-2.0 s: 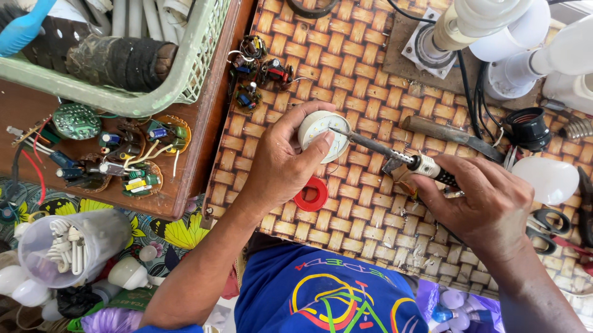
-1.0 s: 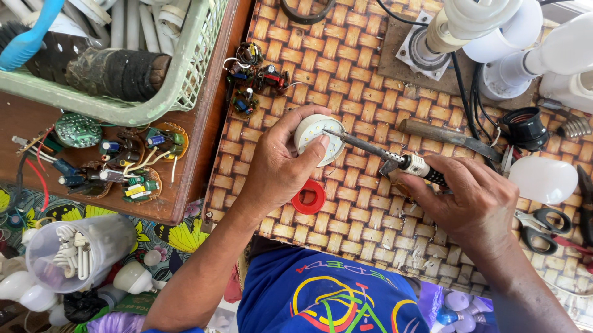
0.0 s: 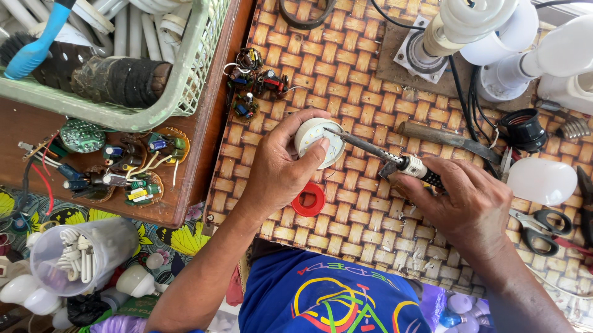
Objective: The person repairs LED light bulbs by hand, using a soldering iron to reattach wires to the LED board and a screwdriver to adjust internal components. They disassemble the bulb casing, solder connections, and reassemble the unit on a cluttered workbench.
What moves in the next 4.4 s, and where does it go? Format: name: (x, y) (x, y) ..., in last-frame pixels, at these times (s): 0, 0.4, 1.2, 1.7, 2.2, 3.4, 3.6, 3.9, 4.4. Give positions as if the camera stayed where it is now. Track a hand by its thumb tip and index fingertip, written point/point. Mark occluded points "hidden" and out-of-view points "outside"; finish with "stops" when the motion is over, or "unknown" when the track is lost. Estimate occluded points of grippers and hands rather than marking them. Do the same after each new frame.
white LED bulb body with wired LED board: (320, 142) (319, 142) (302, 129) (297, 124) (424, 155) outside outside stops
soldering iron: (412, 166) (412, 166) (374, 74) (345, 69) stops
left hand: (326, 143)/(329, 122) (326, 143)/(330, 121) (313, 132)/(300, 92) (303, 133)/(281, 81) (423, 165)/(424, 108) outside outside outside outside
right hand: (398, 174)/(424, 161) (397, 174)/(424, 162) (380, 103)/(388, 77) (338, 141)/(337, 88) (407, 174)/(454, 117) outside outside outside outside

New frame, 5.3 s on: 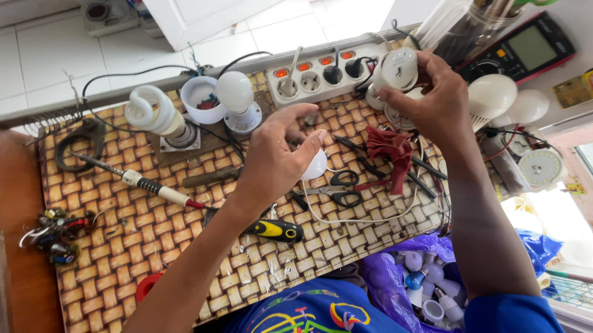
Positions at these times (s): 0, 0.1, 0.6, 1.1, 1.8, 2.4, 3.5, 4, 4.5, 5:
white LED bulb body with wired LED board: (397, 72) (364, 103) (239, 238) (231, 249) (233, 248) (235, 250) (234, 244) (235, 244) (238, 245) (240, 245)
left hand: (324, 134)/(318, 109) (311, 159)/(298, 117) (249, 258)/(222, 220) (232, 264)/(211, 227) (247, 265)/(217, 225) (248, 269)/(217, 232) (247, 259)/(215, 224) (244, 255)/(220, 223) (246, 256)/(223, 223) (249, 256)/(225, 223)
right hand: (381, 93)/(399, 60) (355, 126)/(370, 87) (242, 285)/(236, 212) (250, 227)/(253, 226) (253, 229)/(247, 215) (260, 228)/(250, 214) (258, 231)/(258, 205) (254, 236)/(250, 220) (250, 236)/(244, 222) (252, 237)/(253, 222)

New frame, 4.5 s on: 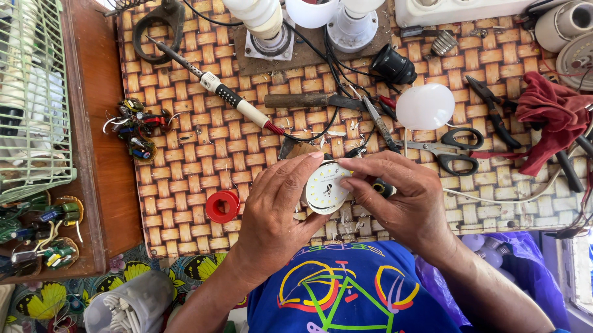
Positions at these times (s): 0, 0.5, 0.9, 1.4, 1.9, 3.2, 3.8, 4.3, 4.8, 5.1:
white LED bulb body with wired LED board: (327, 188) (329, 189) (333, 190) (335, 191) (333, 184) (335, 183) (325, 174) stops
left hand: (329, 201)/(317, 160) (332, 202)/(321, 161) (337, 200)/(330, 165) (338, 204)/(327, 164) (336, 195)/(327, 155) (341, 209)/(328, 155) (331, 200)/(317, 149) (329, 198)/(319, 154) (325, 201)/(323, 154) (333, 202)/(325, 154)
right hand: (345, 182)/(341, 165) (344, 183)/(349, 166) (343, 187)/(356, 176) (354, 182)/(357, 176) (349, 176)/(355, 166) (356, 170)/(365, 168) (356, 195)/(352, 192) (349, 205)/(350, 202) (343, 217)/(345, 200) (361, 199)/(359, 192)

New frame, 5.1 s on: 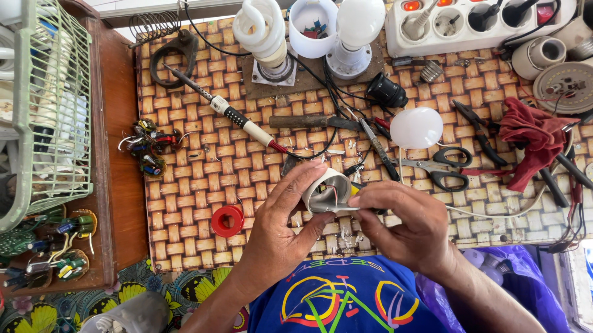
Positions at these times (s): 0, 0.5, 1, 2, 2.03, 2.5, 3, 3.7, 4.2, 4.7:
white LED bulb body with wired LED board: (327, 191) (334, 194) (334, 195) (332, 200) (332, 200) (330, 200) (330, 200) (316, 193) (282, 168) (299, 154)
white bulb diffuser dome: (416, 128) (416, 128) (416, 128) (416, 128) (416, 128) (416, 128) (416, 128) (416, 128) (416, 128) (427, 121)
left hand: (332, 213)/(324, 169) (334, 219)/(324, 171) (333, 222)/(321, 174) (337, 228)/(325, 179) (337, 229)/(325, 179) (336, 227)/(324, 177) (336, 230)/(324, 178) (329, 221)/(306, 170) (301, 194)/(268, 144) (311, 180)/(283, 127)
right hand: (358, 211)/(356, 204) (362, 194)/(357, 171) (364, 192)/(350, 171) (357, 198)/(344, 177) (357, 198)/(344, 177) (355, 203)/(345, 183) (352, 199)/(354, 186) (368, 174)/(366, 163) (381, 156)/(386, 149) (412, 135)/(438, 94)

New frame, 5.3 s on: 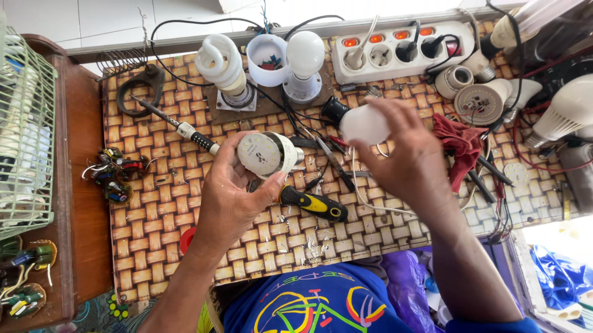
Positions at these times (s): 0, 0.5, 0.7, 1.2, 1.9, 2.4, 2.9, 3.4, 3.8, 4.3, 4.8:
white LED bulb body with wired LED board: (271, 154) (297, 136) (301, 139) (307, 141) (291, 124) (287, 133) stops
black lamp socket: (335, 111) (335, 111) (335, 111) (335, 111) (339, 114) (328, 127) (328, 129) (332, 132) (331, 134) stops
white bulb diffuser dome: (365, 126) (397, 113) (391, 115) (386, 124) (401, 110) stops
left hand: (282, 175)/(258, 138) (308, 157)/(286, 118) (311, 159)/(289, 120) (313, 158)/(297, 118) (291, 142)/(275, 102) (295, 147)/(280, 108) (285, 144)/(282, 115) (296, 157)/(282, 106) (295, 159)/(288, 109) (292, 155)/(285, 110) (289, 151)/(284, 111)
right hand: (355, 143)/(372, 100) (387, 132)/(399, 88) (381, 132)/(398, 89) (360, 133)/(364, 105) (340, 130)/(331, 99) (326, 136)/(316, 113) (329, 140)/(320, 116) (333, 143)/(325, 118) (332, 145)/(322, 122) (331, 149)/(320, 124) (328, 150)/(320, 124)

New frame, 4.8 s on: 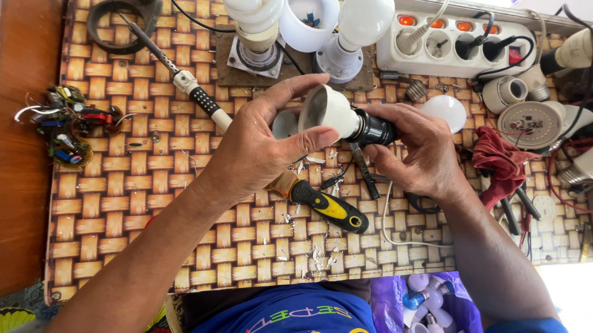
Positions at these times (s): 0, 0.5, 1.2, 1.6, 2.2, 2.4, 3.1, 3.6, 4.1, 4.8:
white LED bulb body with wired LED board: (328, 114) (333, 118) (331, 120) (334, 120) (335, 124) (331, 123) (342, 130) (345, 140) (346, 144) (371, 108)
black lamp socket: (374, 129) (374, 130) (374, 132) (376, 129) (373, 128) (374, 133) (376, 135) (382, 140) (379, 150) (395, 140)
left hand: (333, 137)/(329, 83) (334, 154)/(342, 79) (337, 140)/(333, 88) (334, 156)/(345, 86) (337, 156)/(353, 89) (341, 154)/(324, 98) (344, 167)/(347, 94) (347, 178)/(353, 103) (347, 184)/(352, 109) (345, 170)/(335, 72)
right hand: (369, 145)/(364, 111) (371, 146)/(363, 111) (372, 148)/(364, 114) (376, 144)/(369, 111) (380, 135)/(367, 115) (371, 147)/(368, 120) (383, 139)/(367, 123) (392, 135)/(365, 126) (392, 151)/(361, 146) (411, 132)/(374, 117)

